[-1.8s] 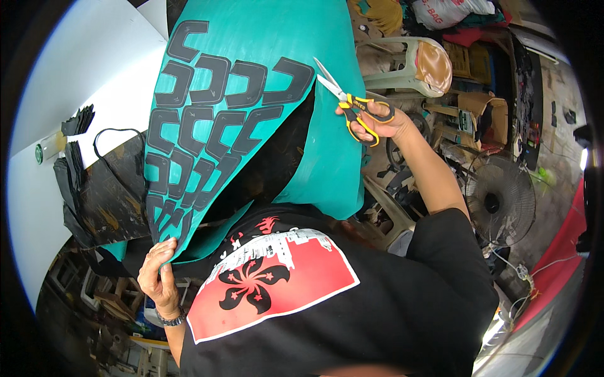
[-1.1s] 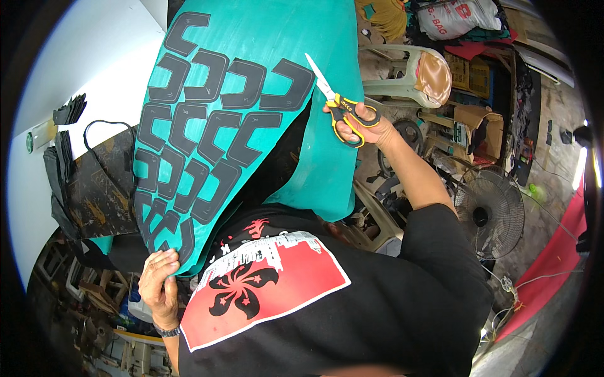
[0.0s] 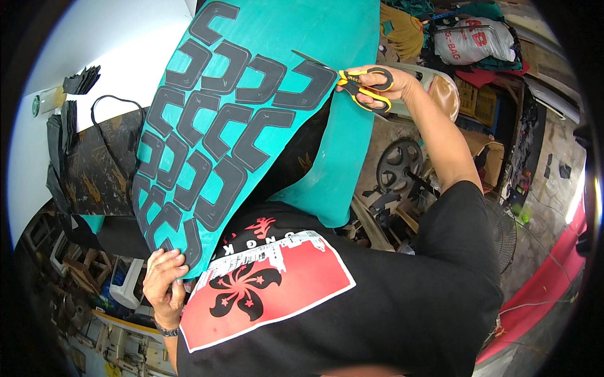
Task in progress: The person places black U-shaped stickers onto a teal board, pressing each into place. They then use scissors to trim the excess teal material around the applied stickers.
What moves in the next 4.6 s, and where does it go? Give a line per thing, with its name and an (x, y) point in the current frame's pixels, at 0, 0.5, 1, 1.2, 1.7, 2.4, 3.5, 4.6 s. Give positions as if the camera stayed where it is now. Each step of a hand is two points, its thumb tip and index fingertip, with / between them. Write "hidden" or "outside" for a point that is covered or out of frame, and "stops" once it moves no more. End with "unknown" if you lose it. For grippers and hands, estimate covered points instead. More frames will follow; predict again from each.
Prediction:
yellow and black scissors: (343, 77) (337, 61) (345, 68) (329, 66) (330, 71) (265, 65) (212, 88) (259, 44)
teal piece with black U-shaped stickers: (213, 134) (212, 131) (209, 133) (207, 132) (209, 132) (208, 159) (106, 137) (178, 164)
left hand: (179, 276)/(183, 269) (179, 283)/(181, 275) (181, 288)/(183, 279) (181, 289)/(183, 280) (177, 290)/(179, 282) (169, 304)/(171, 297) (62, 265)/(59, 249) (130, 304)/(133, 278)
right hand: (360, 79)/(340, 91) (347, 66)/(337, 69) (325, 53)/(317, 67) (303, 47)/(304, 62) (293, 52)/(299, 59) (291, 80)/(284, 72) (198, 94)/(201, 97) (262, 51)/(259, 55)

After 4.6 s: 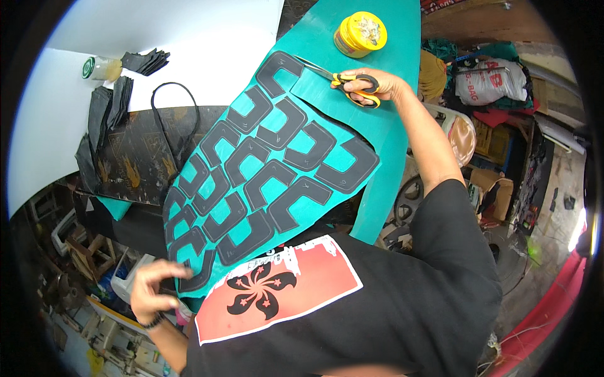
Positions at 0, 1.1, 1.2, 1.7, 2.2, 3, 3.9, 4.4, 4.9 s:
yellow and black scissors: (337, 80) (335, 83) (327, 80) (317, 74) (357, 44) (361, 64) (367, 64) (370, 63) (375, 63)
teal piece with black U-shaped stickers: (260, 170) (273, 161) (273, 161) (267, 165) (253, 178) (111, 293) (97, 306) (106, 305) (162, 253)
left hand: (180, 298)/(184, 273) (271, 69)/(274, 75) (271, 69)/(274, 76) (274, 73)/(277, 80) (230, 147)/(229, 136) (121, 336)/(115, 331) (89, 353)/(96, 353) (94, 340)/(95, 334) (174, 288)/(176, 286)
right hand: (342, 87)/(333, 88) (340, 89)/(335, 93) (332, 86)/(327, 90) (322, 83)/(318, 82) (361, 61)/(345, 55) (355, 74)/(354, 62) (359, 70)/(365, 61) (360, 69)/(368, 60) (367, 68)/(372, 59)

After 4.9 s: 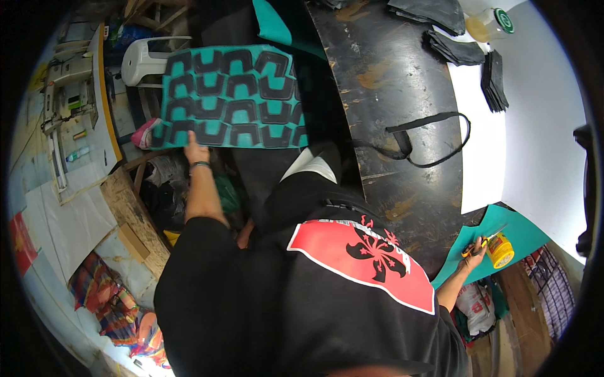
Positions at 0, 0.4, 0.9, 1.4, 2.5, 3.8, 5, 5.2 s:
yellow and black scissors: (483, 242) (484, 244) (481, 243) (478, 232) (449, 163) (438, 137) stops
teal piece with black U-shaped stickers: (231, 98) (253, 101) (273, 101) stops
large plain teal sheet: (496, 236) (496, 236) (496, 236) (496, 236) (474, 242) (467, 243) (407, 245) (412, 246)
yellow glue tub: (499, 250) (499, 250) (499, 250) (499, 250) (499, 250) (499, 250) (499, 250) (444, 217)
black looped strap: (423, 139) (423, 139) (423, 139) (434, 124) (414, 59) stops
left hand: (190, 128)/(190, 126) (292, 130)/(273, 109) (297, 102)/(293, 92) (395, 115)/(410, 117) (437, 232)/(458, 226) (396, 222)/(417, 224) (356, 207)/(387, 209) (366, 199)/(393, 199)
right hand: (479, 237)/(483, 236) (479, 240)/(485, 239) (472, 238)/(480, 239) (467, 227)/(477, 231) (435, 172)/(459, 153) (395, 267)/(407, 274) (405, 257)/(430, 282) (429, 220)/(463, 256)

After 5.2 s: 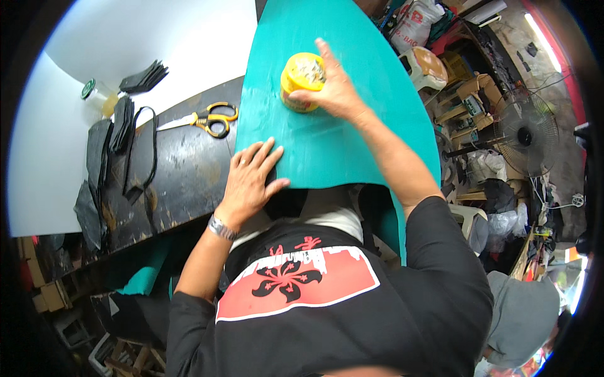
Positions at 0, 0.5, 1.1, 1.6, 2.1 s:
large plain teal sheet: (330, 108) (319, 91) (312, 88) (332, 93) (325, 93)
yellow glue tub: (304, 82) (370, 17) (369, 30) stops
left hand: (286, 182)/(279, 150) (269, 193)/(268, 164) (215, 139)/(211, 126) (280, 175)/(283, 158) (288, 178)/(290, 162)
right hand: (290, 98)/(322, 40) (359, 9)/outside (361, 27)/(394, 27) (371, 37)/(403, 41) (361, 28)/(399, 25)

